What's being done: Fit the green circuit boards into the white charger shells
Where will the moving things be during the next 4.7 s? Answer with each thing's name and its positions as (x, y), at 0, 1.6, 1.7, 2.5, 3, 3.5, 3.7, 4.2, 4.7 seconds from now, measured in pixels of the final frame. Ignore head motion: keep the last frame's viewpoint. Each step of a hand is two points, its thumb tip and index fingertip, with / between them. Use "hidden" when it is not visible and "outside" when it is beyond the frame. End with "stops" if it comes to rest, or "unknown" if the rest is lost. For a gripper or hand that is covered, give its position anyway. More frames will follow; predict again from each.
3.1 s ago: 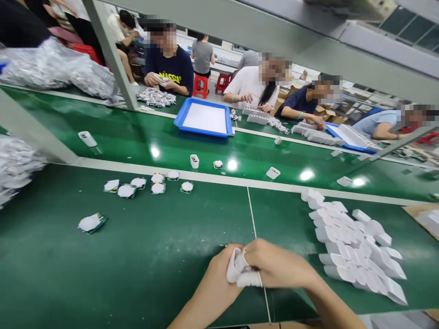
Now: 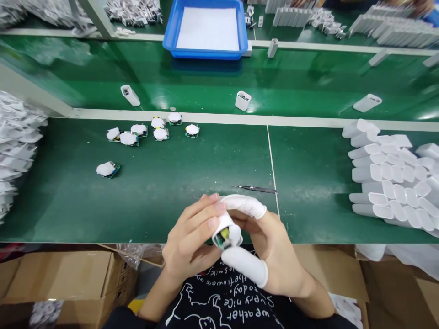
white charger shell: (224, 228) (216, 228) (216, 228) (226, 235) (224, 214) (240, 219) (213, 187) (201, 50) (157, 94)
green circuit board: (226, 238) (209, 235) (207, 233) (238, 234) (230, 218) hidden hidden hidden hidden
left hand: (227, 235)/(219, 218) (218, 223)/(199, 227) (219, 220)/(195, 225) (222, 225)/(229, 234) (228, 216)/(222, 203) (234, 225)/(232, 203) (206, 200)/(200, 178) (199, 196)/(200, 176) (227, 200)/(235, 183)
right hand: (220, 255)/(221, 203) (211, 246)/(213, 224) (224, 243)/(235, 215) (240, 223)/(236, 231) (235, 215)/(228, 206) (237, 206)/(233, 199) (221, 168)/(220, 167) (235, 101)/(242, 91) (328, 126)/(335, 121)

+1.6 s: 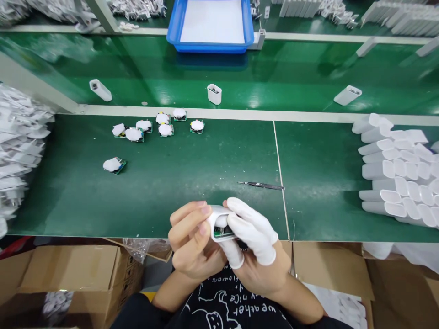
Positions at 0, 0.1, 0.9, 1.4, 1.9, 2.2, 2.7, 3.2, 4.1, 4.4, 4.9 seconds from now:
white charger shell: (222, 224) (222, 225) (233, 232) (231, 210) (248, 215) (221, 182) (211, 38) (166, 86) stops
white charger shell: hidden hidden hidden hidden hidden hidden hidden (365, 120) (165, 206) (188, 243) (199, 267)
green circuit board: (224, 228) (223, 226) (251, 230) (241, 212) hidden hidden hidden hidden (157, 79) stops
green circuit board: (197, 126) (197, 126) (197, 126) (197, 126) (197, 126) (197, 126) (197, 126) (197, 126) (195, 143) (161, 300) (196, 310)
left hand: (226, 219)/(210, 222) (226, 215)/(206, 220) (230, 221)/(240, 229) (236, 212)/(232, 198) (244, 221)/(243, 197) (214, 196)/(209, 172) (204, 192)/(206, 172) (233, 196)/(241, 179) (175, 215)/(160, 186) (197, 249)/(185, 213) (209, 267)/(200, 230)
right hand: (220, 241)/(223, 219) (233, 238)/(246, 210) (250, 219)/(245, 226) (244, 211)/(237, 201) (247, 202)/(241, 194) (229, 163)/(227, 163) (241, 96)/(247, 86) (338, 121)/(346, 116) (193, 149)/(188, 138) unknown

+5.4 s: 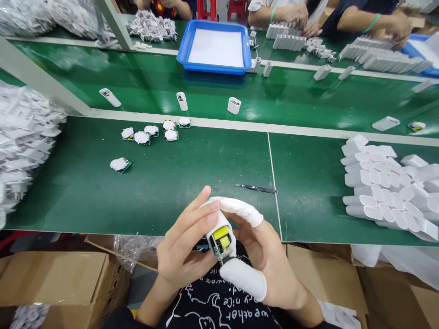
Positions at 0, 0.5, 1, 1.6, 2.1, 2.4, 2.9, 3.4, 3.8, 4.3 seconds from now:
white charger shell: hidden (231, 215) (221, 213) (204, 199) (200, 192) (200, 197) (208, 206) (212, 207) (215, 193) (224, 202)
green circuit board: (222, 242) (226, 220) (217, 221) (207, 211) (205, 208) (205, 211) (214, 218) (216, 217) (216, 196) (226, 206)
black tweezers: (257, 188) (257, 188) (257, 188) (254, 188) (251, 224) (252, 223) (249, 225) (250, 222) (242, 181) (240, 182)
left hand: (223, 238)/(216, 216) (227, 221)/(216, 206) (219, 216)/(205, 215) (227, 205)/(197, 204) (223, 202)/(198, 205) (224, 205)/(199, 209) (231, 212)/(210, 216) (232, 214)/(211, 213) (230, 200)/(208, 190) (231, 208)/(216, 208)
right hand: (219, 275)/(224, 204) (223, 236)/(235, 207) (224, 230)/(216, 215) (257, 188)/(256, 183) (262, 227)/(255, 219) (268, 236)/(256, 223) (269, 242)/(260, 229) (272, 230)/(255, 219) (245, 191)/(241, 179) (232, 212)/(227, 201)

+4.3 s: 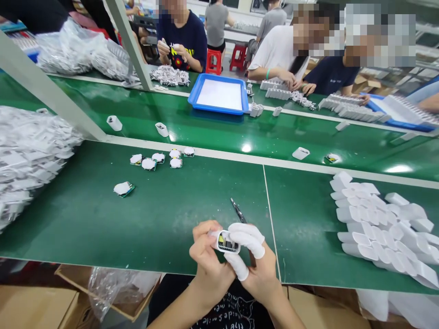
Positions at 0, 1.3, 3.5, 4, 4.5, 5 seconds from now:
white charger shell: (227, 241) (259, 196) (190, 131) stops
white charger shell: hidden hidden (252, 247) (206, 207) (201, 209) (228, 246)
green circuit board: (228, 243) hidden (189, 128) stops
green circuit board: (331, 158) (331, 158) (331, 158) (279, 152) (273, 176) (282, 262)
left hand: (230, 241)/(216, 242) (200, 215)/(201, 204) (253, 260)/(260, 233) (210, 210)/(203, 192) (210, 212)/(200, 195) (232, 255)/(230, 222)
right hand: (231, 247)/(227, 235) (267, 198)/(269, 197) (273, 231)/(280, 225) (272, 154)/(274, 151) (266, 178)/(269, 177) (303, 294)/(297, 245)

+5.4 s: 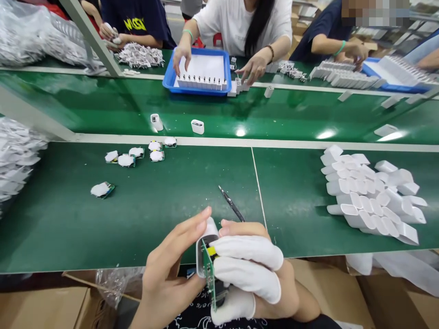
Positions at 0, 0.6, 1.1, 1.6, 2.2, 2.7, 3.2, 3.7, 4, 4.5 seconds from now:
white charger shell: (206, 250) (203, 245) (220, 233) (210, 228) (190, 222) (191, 227) (198, 232) (203, 242) (204, 232) (214, 224)
green circuit board: (212, 274) (207, 262) (209, 237) (193, 226) (170, 220) (168, 221) (181, 225) (188, 233) (190, 226) (208, 220)
black tweezers: (232, 205) (232, 205) (232, 205) (232, 205) (229, 202) (218, 224) (223, 229) (228, 236) (235, 232) (244, 206)
left hand: (210, 256)/(206, 225) (206, 250)/(206, 219) (219, 234)/(221, 217) (211, 226)/(202, 215) (207, 215)/(177, 215) (202, 219)/(176, 221) (207, 226)/(185, 225) (213, 236)/(191, 229) (215, 228)/(193, 222) (224, 225)/(206, 215)
right hand: (210, 302)/(211, 267) (199, 303)/(202, 262) (214, 249)/(214, 208) (216, 240)/(212, 218) (226, 201)/(230, 192) (232, 226)/(224, 226) (236, 232)/(229, 230) (238, 235)/(233, 233) (244, 233)/(237, 229) (211, 237)/(212, 218)

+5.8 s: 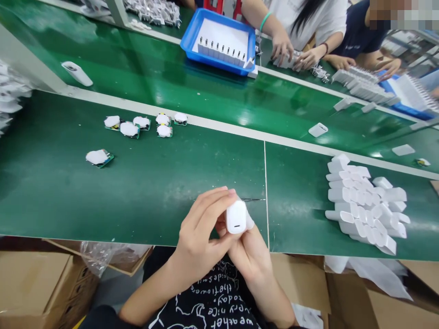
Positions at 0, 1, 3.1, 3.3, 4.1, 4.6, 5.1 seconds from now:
white charger shell: (237, 217) (248, 192) (215, 224) (203, 209) (290, 188) (252, 203) (254, 212)
black tweezers: (252, 199) hidden hidden hidden (258, 173) stops
left hand: (236, 218)/(239, 198) (244, 221)/(233, 174) (212, 214)/(222, 206) (208, 205)/(213, 196) (218, 203)/(220, 184) (198, 191)/(207, 185) (257, 232)/(257, 196)
right hand: (236, 201)/(224, 208) (253, 177)/(242, 178) unknown

